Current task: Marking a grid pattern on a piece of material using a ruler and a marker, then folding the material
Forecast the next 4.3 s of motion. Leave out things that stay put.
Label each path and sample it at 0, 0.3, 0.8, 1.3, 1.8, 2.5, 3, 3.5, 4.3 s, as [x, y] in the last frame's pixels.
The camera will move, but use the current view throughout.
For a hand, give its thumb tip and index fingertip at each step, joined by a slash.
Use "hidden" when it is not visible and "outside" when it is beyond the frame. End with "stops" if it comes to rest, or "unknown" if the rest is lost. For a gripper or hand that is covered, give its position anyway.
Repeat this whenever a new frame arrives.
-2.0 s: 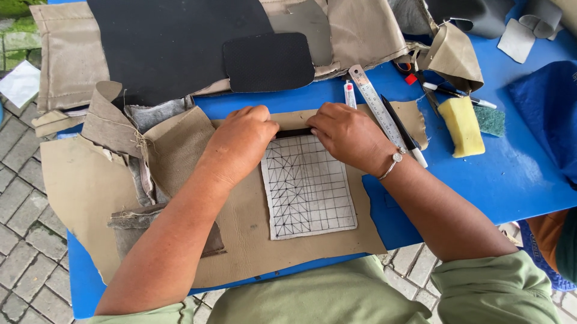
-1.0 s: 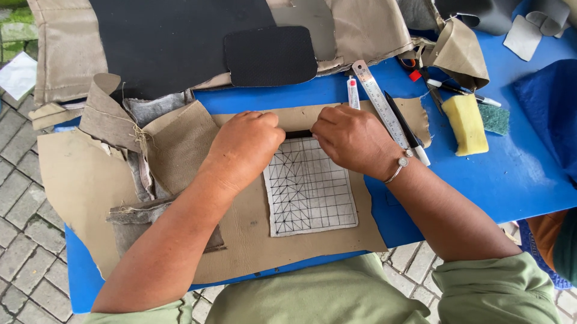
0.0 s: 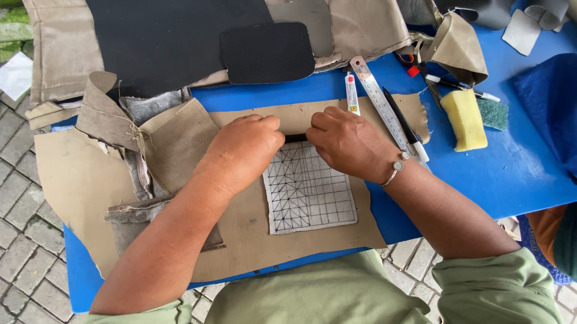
black leather piece with grid-marked white backing: [308, 184] [307, 186] [308, 187] [308, 186] [307, 171] stops
left hand: [261, 141]/[265, 154] [261, 137]/[268, 149] [266, 137]/[275, 150] [263, 142]/[277, 151] [261, 130]/[270, 135] [265, 134]/[269, 141] [263, 136]/[272, 137] [263, 138]/[275, 143] [263, 142]/[276, 152]
right hand: [315, 137]/[313, 140] [315, 135]/[315, 136] [310, 141]/[311, 141] [314, 140]/[314, 142] [309, 125]/[312, 125] [313, 130]/[312, 132] [312, 131]/[311, 131] [312, 135]/[312, 135] [315, 139]/[314, 140]

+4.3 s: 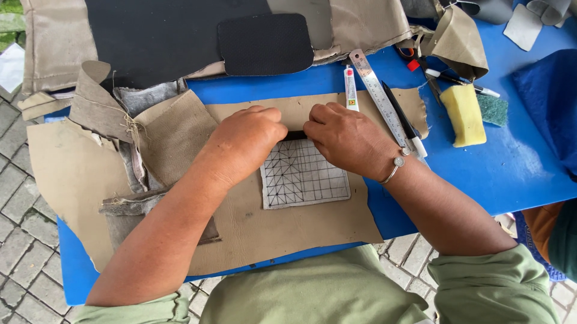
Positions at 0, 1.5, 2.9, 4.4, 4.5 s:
black leather piece with grid-marked white backing: [304, 169] [304, 175] [302, 161] [294, 144] [293, 144]
left hand: [261, 135]/[273, 145] [261, 144]/[271, 150] [260, 134]/[273, 139] [260, 124]/[268, 125] [258, 126]/[267, 129]
right hand: [313, 133]/[312, 134] [309, 146]/[309, 143] [308, 132]/[305, 131] [305, 118]/[307, 121] [306, 119]/[307, 122]

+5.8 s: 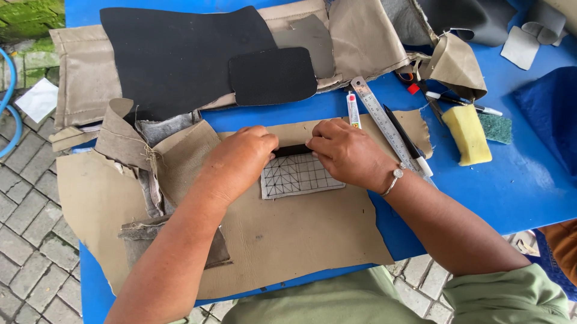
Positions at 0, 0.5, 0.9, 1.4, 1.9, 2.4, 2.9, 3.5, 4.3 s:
left hand: [268, 158]/[268, 154] [266, 160]/[272, 152] [266, 164]/[273, 155] [270, 161]/[270, 162] [271, 167]/[275, 157] [272, 165]/[277, 165] [280, 169]/[274, 160] [274, 179]/[278, 168] [263, 155]/[276, 152]
right hand: [313, 150]/[311, 148] [316, 151]/[312, 148] [317, 154]/[313, 149] [315, 152]/[311, 154] [313, 156]/[309, 154] [319, 157]/[317, 153] [321, 158]/[318, 157] [318, 169]/[317, 165] [311, 153]/[310, 145]

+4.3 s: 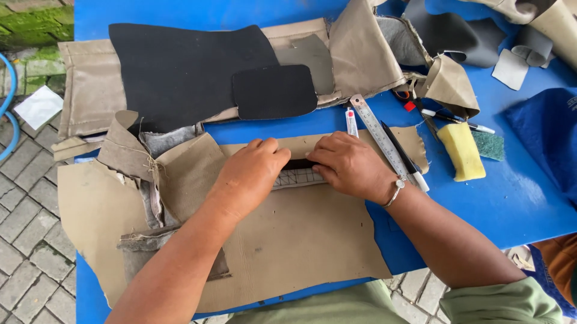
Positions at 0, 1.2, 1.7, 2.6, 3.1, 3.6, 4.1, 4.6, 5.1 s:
black leather piece with grid-marked white backing: [299, 173] [302, 174] [301, 176] [301, 177] [301, 179] [299, 186] [303, 138] [308, 146] [296, 144]
left hand: [264, 169]/[277, 166] [274, 177]/[274, 168] [274, 179]/[277, 171] [277, 180]/[275, 174] [278, 190]/[279, 174] [279, 194]/[277, 179] [281, 143]/[281, 142] [277, 183]/[277, 163] [276, 180]/[269, 180]
right hand: [310, 168]/[310, 160] [320, 167]/[316, 161] [319, 173]/[317, 167] [321, 177]/[319, 169] [315, 182]/[315, 172] [319, 192]/[311, 178] [320, 143]/[319, 140] [329, 167]/[329, 172] [324, 169]/[326, 171]

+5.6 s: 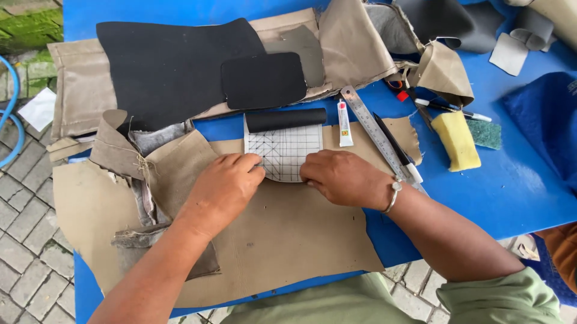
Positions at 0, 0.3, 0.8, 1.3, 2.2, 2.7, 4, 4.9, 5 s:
left hand: [256, 182]/[255, 176] [259, 184]/[255, 179] [260, 182]/[260, 175] [259, 187]/[257, 186] [256, 185]/[263, 185] [267, 188]/[272, 187] [274, 183]/[270, 185] [264, 182]/[265, 182] [264, 182]/[265, 182]
right hand: [308, 183]/[307, 179] [309, 177]/[314, 173] [318, 178]/[313, 165] [316, 180]/[316, 180] [307, 184]/[312, 180] [303, 179]/[300, 180] [298, 186]/[306, 179] [295, 187]/[294, 175] [294, 188]/[295, 181]

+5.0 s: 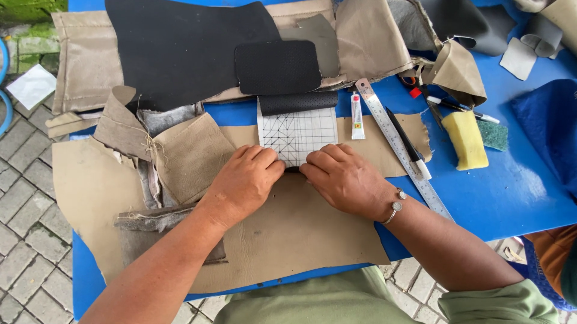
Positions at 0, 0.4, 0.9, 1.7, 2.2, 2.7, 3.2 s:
right hand: [306, 179]/[307, 171] [313, 169]/[314, 170] [311, 171]/[314, 170] [318, 164]/[319, 166] [320, 160]/[322, 162] [320, 164]/[324, 163] [323, 168]/[325, 169]

